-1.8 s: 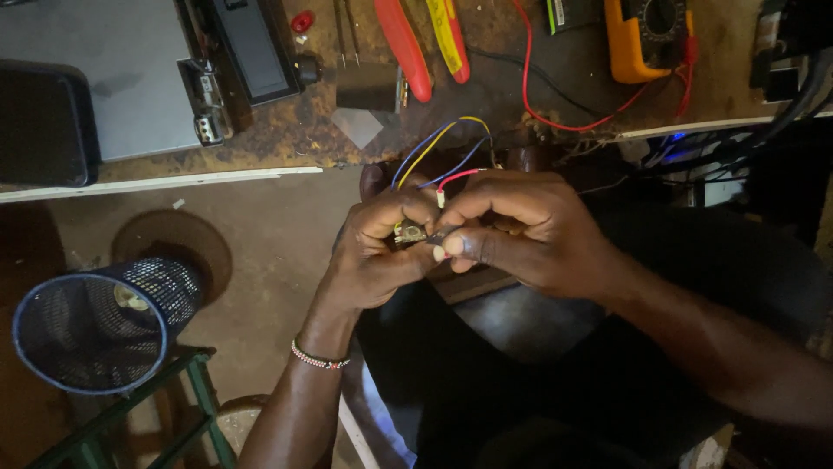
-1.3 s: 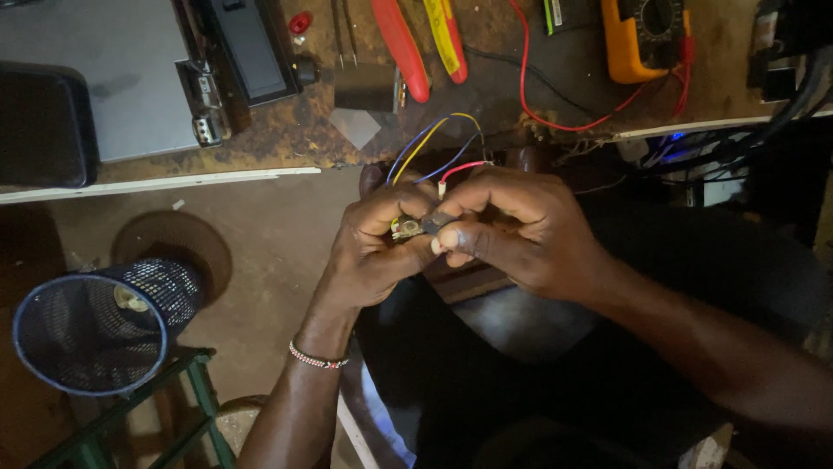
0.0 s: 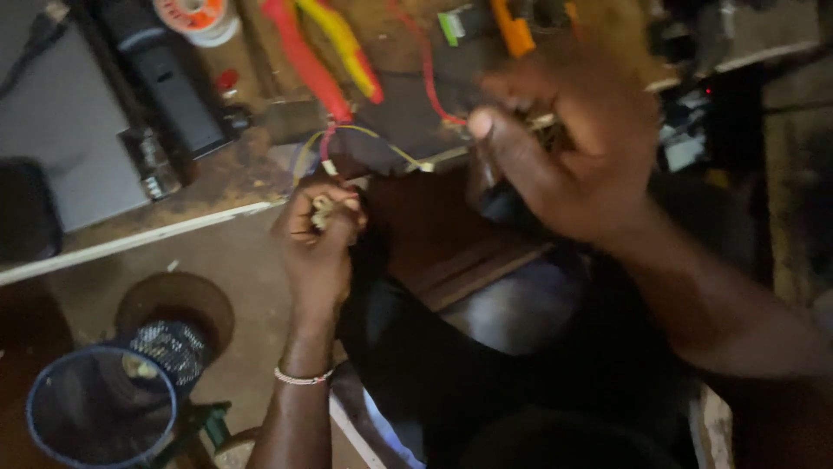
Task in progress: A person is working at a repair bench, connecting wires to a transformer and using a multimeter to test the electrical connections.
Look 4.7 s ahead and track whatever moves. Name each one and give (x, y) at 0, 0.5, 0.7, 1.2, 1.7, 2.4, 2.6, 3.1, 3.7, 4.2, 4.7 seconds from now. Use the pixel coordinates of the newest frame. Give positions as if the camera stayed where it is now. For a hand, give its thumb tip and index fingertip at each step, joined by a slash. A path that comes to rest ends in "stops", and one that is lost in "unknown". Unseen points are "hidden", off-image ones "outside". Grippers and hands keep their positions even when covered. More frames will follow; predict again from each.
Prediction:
small metal transformer with coloured wires: (325, 211) (248, 292) (232, 298) (249, 262) (321, 206) (361, 214) (361, 214) (359, 218) stops
left hand: (349, 203)/(344, 202) (254, 273)/(242, 278) (234, 281)/(225, 285) (254, 239)/(243, 242) (342, 192)/(335, 191) (381, 205)/(381, 200) (383, 205)/(382, 203) (387, 206)/(383, 209) (386, 205)/(382, 212) (381, 207)/(379, 208) (358, 211)/(366, 187)
right hand: (478, 113)/(491, 90) (675, 16)/(674, 21) (722, 37)/(718, 31) (797, 14)/(803, 1) (372, 213)/(339, 190) (384, 213)/(385, 198) (386, 211)/(384, 198) (387, 206)/(388, 201) (387, 204)/(381, 204) (397, 191)/(389, 191) (397, 176)/(375, 171)

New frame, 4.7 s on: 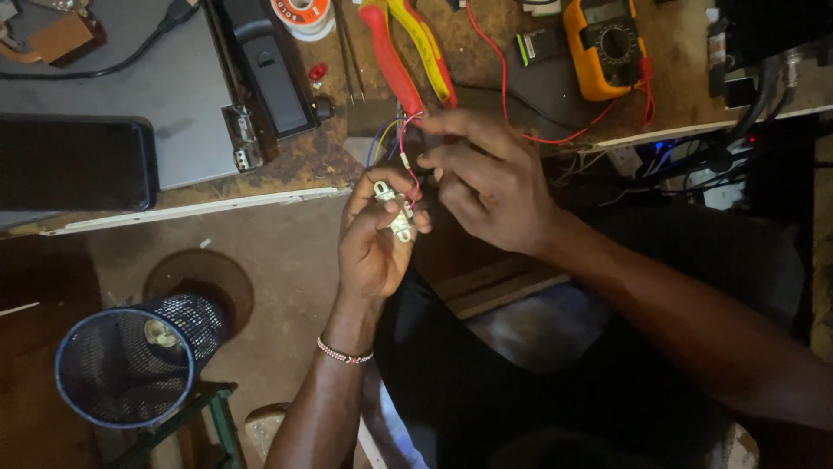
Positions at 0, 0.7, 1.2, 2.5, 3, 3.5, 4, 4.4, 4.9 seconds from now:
small metal transformer with coloured wires: (396, 212) (405, 214) (406, 214) (401, 226) (389, 202) (392, 187) (385, 193) stops
left hand: (396, 202)/(402, 182) (411, 216)/(400, 178) (410, 217)/(397, 181) (402, 222)/(408, 207) (395, 210)/(379, 184) (403, 189)/(382, 165) (391, 196)/(375, 170) stops
right hand: (438, 165)/(419, 161) (419, 202)/(423, 199) (421, 205)/(424, 197) (480, 119)/(467, 115) (762, 26)/(764, 13) (611, 7)/outside outside outside outside

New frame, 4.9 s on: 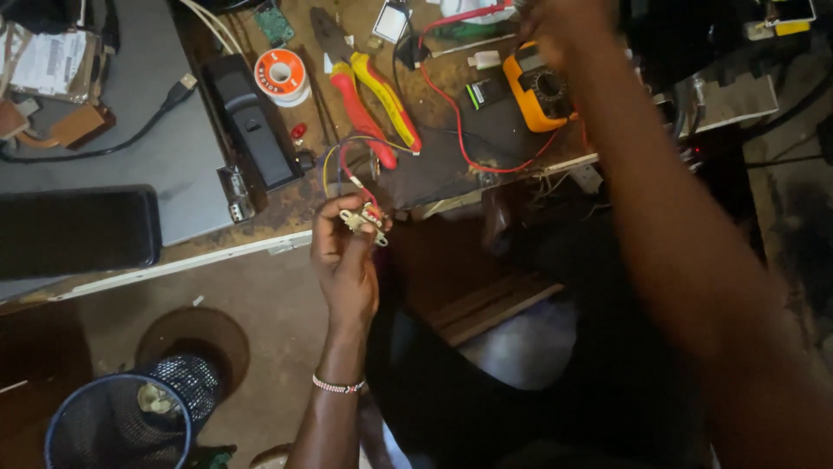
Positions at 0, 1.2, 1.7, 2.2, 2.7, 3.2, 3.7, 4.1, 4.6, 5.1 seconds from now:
small metal transformer with coloured wires: (364, 225) (354, 209) (347, 210) (334, 190) (318, 193) stops
red multimeter probe with lead: (474, 14) (727, 28) (721, 33) (713, 38) (460, 170) (397, 257) (382, 238) (378, 241) (376, 239) (367, 235)
black multimeter probe with lead: hidden (603, 81) (618, 76) (638, 71) (546, 139) (400, 248) (396, 204) stops
left hand: (368, 222)/(355, 205) (374, 220)/(334, 172) (351, 223)/(343, 177) (320, 214)/(330, 179) (325, 228)/(313, 203) (366, 219)/(388, 227) (371, 224)/(368, 214) (373, 229)/(370, 221) (373, 226)/(368, 219) (378, 225)/(366, 220)
right hand: outside (671, 60)/(668, 67) unknown

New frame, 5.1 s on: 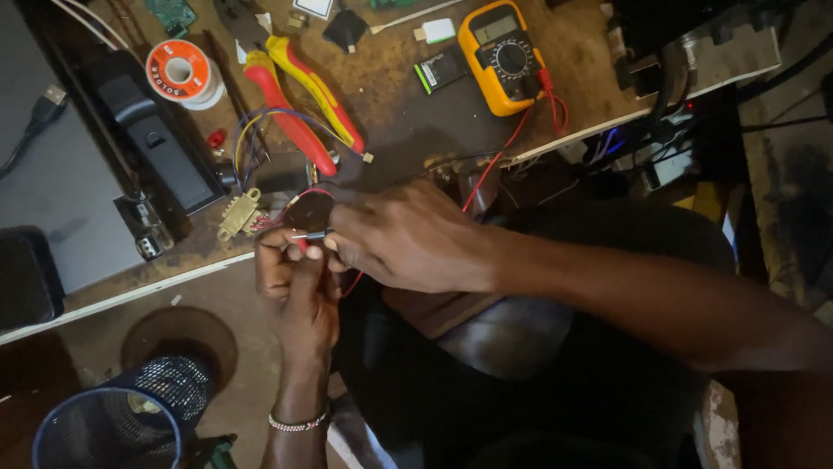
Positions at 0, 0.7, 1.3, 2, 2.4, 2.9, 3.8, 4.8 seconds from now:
black multimeter probe with lead: (319, 236) (322, 206) (337, 190) (331, 197) (335, 197) (342, 184) (330, 186) (339, 184)
left hand: (311, 247)/(298, 240) (315, 247)/(305, 238) (277, 240)/(285, 241) (271, 237)/(289, 222) (270, 236)/(286, 221) stops
right hand: (339, 248)/(346, 235) (351, 226)/(330, 210) (356, 203)/(327, 176) (349, 207)/(336, 196) (351, 209)/(344, 201) (353, 195)/(348, 183) (326, 191)/(339, 184) (327, 195)/(337, 182)

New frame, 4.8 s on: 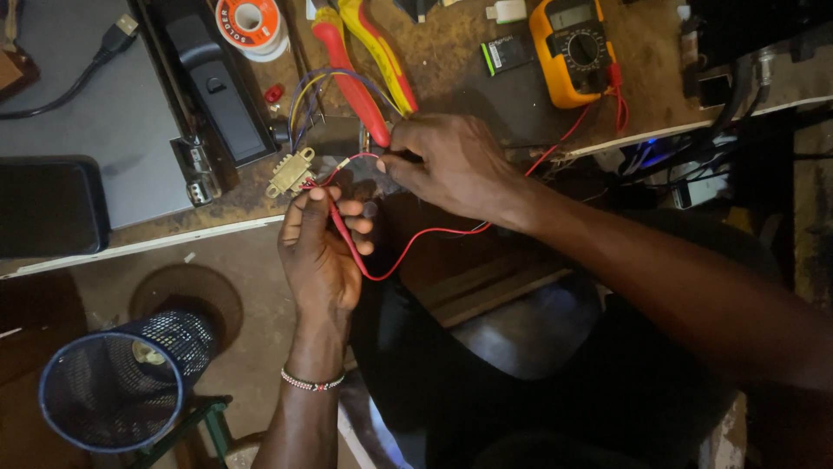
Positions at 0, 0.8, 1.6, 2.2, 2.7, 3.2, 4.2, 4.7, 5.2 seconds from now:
right hand: (383, 164)/(394, 153) (380, 162)/(398, 153) (383, 163)/(399, 154) (404, 160)/(402, 137) (381, 158)/(405, 137) (384, 151)/(407, 149) (379, 171)/(403, 165) (471, 57)/(503, 52) (528, 70)/(591, 37)

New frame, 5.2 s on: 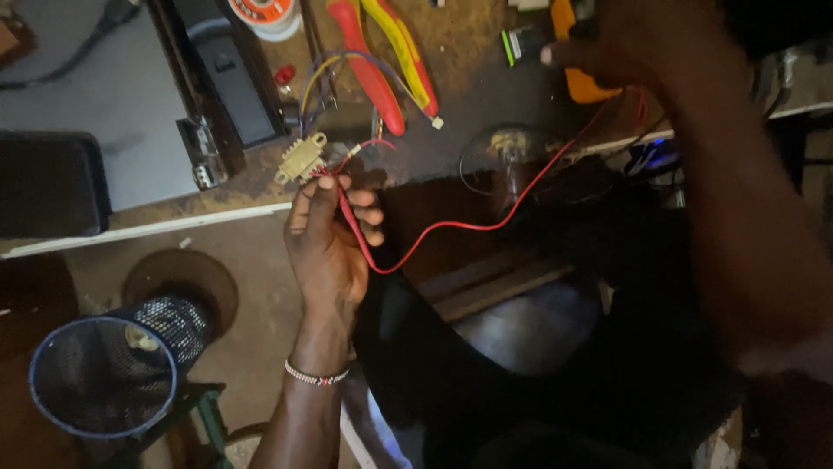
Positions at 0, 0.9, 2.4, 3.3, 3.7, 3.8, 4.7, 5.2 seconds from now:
yellow digital multimeter: (586, 46) (468, 116) (468, 99) stops
black multimeter probe with lead: hidden hidden (401, 141) hidden hidden hidden (391, 161) (389, 162)
right hand: (546, 62)/(612, 31) (441, 140)/(465, 47) (401, 144)/(414, 136) (408, 138)/(406, 139) (405, 138)/(403, 141) (401, 138)/(403, 141) (388, 170)/(400, 170) (385, 171)/(399, 169)

